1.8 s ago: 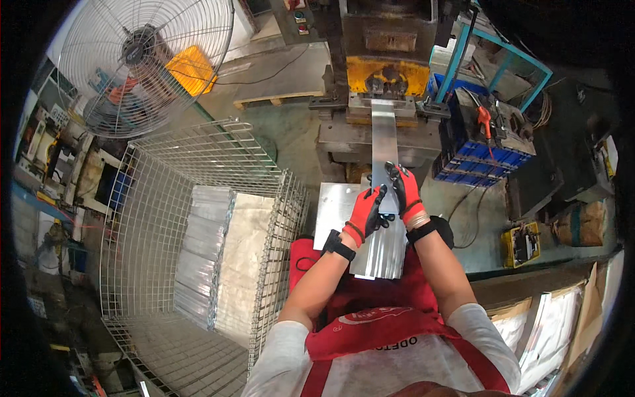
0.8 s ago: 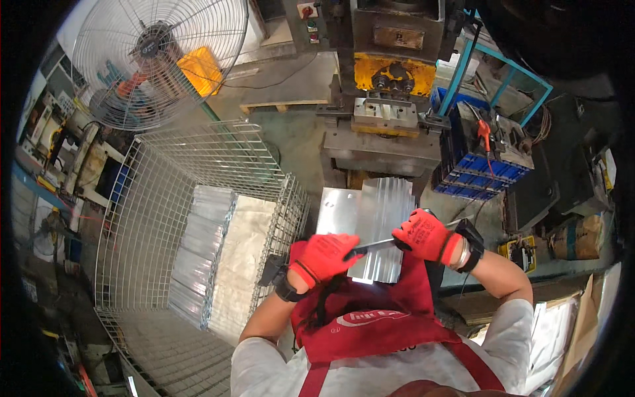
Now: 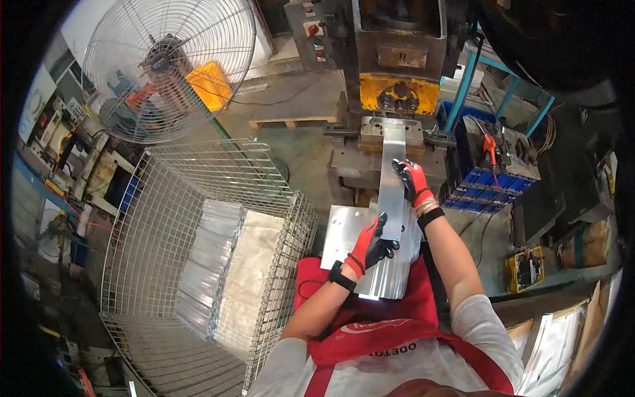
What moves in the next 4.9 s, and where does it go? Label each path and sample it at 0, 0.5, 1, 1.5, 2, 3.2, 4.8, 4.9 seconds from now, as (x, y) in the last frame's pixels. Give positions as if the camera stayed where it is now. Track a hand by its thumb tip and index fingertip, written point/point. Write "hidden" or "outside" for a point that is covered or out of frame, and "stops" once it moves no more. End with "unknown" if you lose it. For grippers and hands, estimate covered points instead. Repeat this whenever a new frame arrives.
flat silver metal strip: (393, 179) (393, 183) (394, 186) (392, 182) (392, 182) (392, 181) (336, 241) (337, 240)
left hand: (382, 216)/(396, 220) (382, 219)/(397, 227) (387, 222)/(398, 232) (381, 216)/(395, 224) (384, 214)/(396, 220) (386, 213)/(394, 221) (367, 279)/(352, 273) (371, 281)/(356, 276)
right hand: (397, 165)/(394, 167) (399, 169)/(396, 169) (402, 172)/(397, 174) (396, 184)/(390, 184) (396, 182)/(391, 182) (397, 179)/(392, 185) (416, 251)/(408, 245) (415, 251)/(408, 245)

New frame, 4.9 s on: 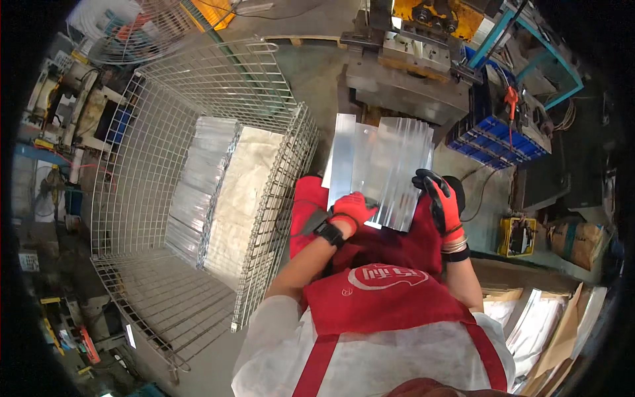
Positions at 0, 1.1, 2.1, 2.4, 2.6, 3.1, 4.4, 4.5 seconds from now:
flat silver metal strip: hidden (368, 162) (369, 167) (374, 163) (402, 148) (414, 104) stops
left hand: (374, 208)/(359, 200) (336, 201)/(318, 188) (366, 213)/(349, 212) (363, 216)/(361, 215) (375, 207)/(377, 205) (401, 142)/(403, 153) (407, 133)/(414, 145) (408, 132)/(415, 145)
right hand: (430, 180)/(422, 173) (361, 200)/(358, 184) (388, 191)/(386, 181) (402, 174)/(405, 161) (417, 154)/(410, 142) (419, 99)/(419, 105) (415, 96)/(414, 104) (415, 95)/(413, 99)

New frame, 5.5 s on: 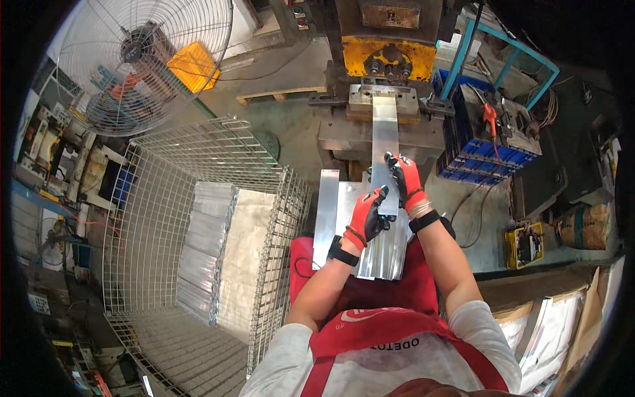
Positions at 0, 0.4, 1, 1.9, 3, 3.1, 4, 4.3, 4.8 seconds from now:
flat silver metal strip: (385, 154) (386, 156) (388, 151) (363, 212) (385, 154) (385, 155) (386, 154) (385, 156) (393, 149)
left hand: (382, 187)/(390, 196) (383, 187)/(392, 196) (381, 190)/(390, 193) (331, 225)/(321, 195) (378, 186)/(393, 191) (379, 186)/(394, 192) (381, 184)/(391, 192) (381, 184)/(392, 191) (383, 183)/(392, 183)
right hand: (388, 155)/(391, 168) (389, 156)/(389, 166) (391, 154)/(394, 164) (404, 221)/(404, 206) (385, 139)/(384, 142) (385, 138)/(384, 142) (389, 146)/(384, 147) (388, 147)/(385, 150) (400, 143)/(392, 137)

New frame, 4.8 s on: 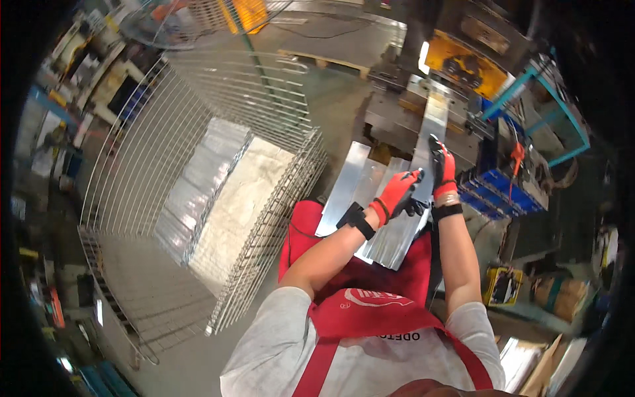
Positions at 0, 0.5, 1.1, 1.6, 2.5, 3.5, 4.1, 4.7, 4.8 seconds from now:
flat silver metal strip: (430, 147) (428, 149) (378, 212) (354, 184) (352, 190) hidden hidden hidden hidden
flat silver metal strip: hidden hidden hidden hidden (380, 203) (411, 190) (423, 151) stops
left hand: (414, 173)/(422, 177) (412, 178)/(421, 186) (354, 264)/(366, 253) (349, 225)/(326, 206) (370, 239)/(359, 222) (382, 223)/(397, 228) (413, 204)/(416, 187) (415, 176)/(420, 186) (416, 174)/(421, 186)
right hand: (438, 144)/(431, 136) (433, 142)/(428, 144) (387, 227)/(365, 217) unknown

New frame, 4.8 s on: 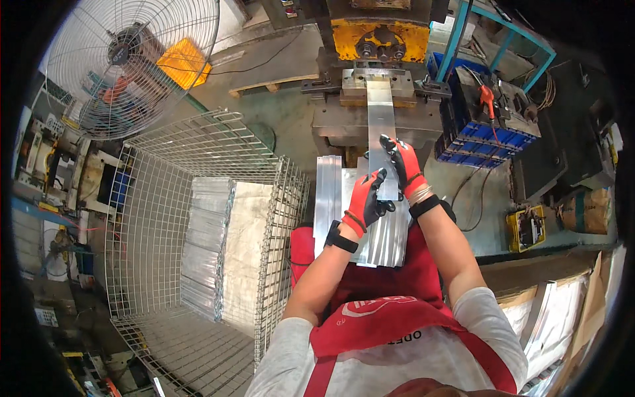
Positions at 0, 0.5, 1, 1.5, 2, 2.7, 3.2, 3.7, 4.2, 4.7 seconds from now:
flat silver metal strip: (382, 139) (383, 139) (384, 138) (384, 139) (382, 138) (370, 208) (384, 151) (383, 141) stops
left hand: (381, 170)/(391, 178) (381, 171)/(391, 179) (381, 170)/(390, 177) (382, 171)/(391, 177) (376, 186)/(388, 183) (344, 220)/(344, 193) (379, 197)/(394, 196) (379, 173)/(396, 181) (380, 169)/(393, 177) (381, 169)/(392, 175)
right hand: (387, 138)/(383, 145) (387, 139)/(387, 149) (388, 138)/(383, 141) (388, 139)/(385, 144) (384, 142)/(388, 145) (400, 216)/(398, 201) (391, 135)/(388, 136) (391, 125)/(386, 126) (389, 132)/(382, 139) (389, 132)/(381, 135)

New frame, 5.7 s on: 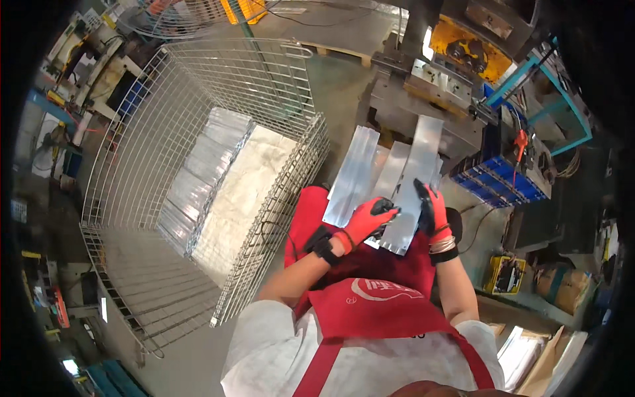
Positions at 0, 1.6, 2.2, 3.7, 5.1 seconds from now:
flat silver metal strip: (416, 183) (363, 181) (363, 181) hidden hidden
flat silver metal strip: hidden (384, 188) (383, 188) (422, 135) (422, 142)
left hand: (392, 210)/(391, 210) (381, 212)/(372, 204) (346, 221)/(339, 190) (410, 170)/(412, 175) (410, 203)/(414, 171)
right hand: (418, 193)/(414, 179) (412, 210)/(407, 202) (361, 240)/(370, 209) (429, 136)/(418, 130) (427, 137)/(422, 144)

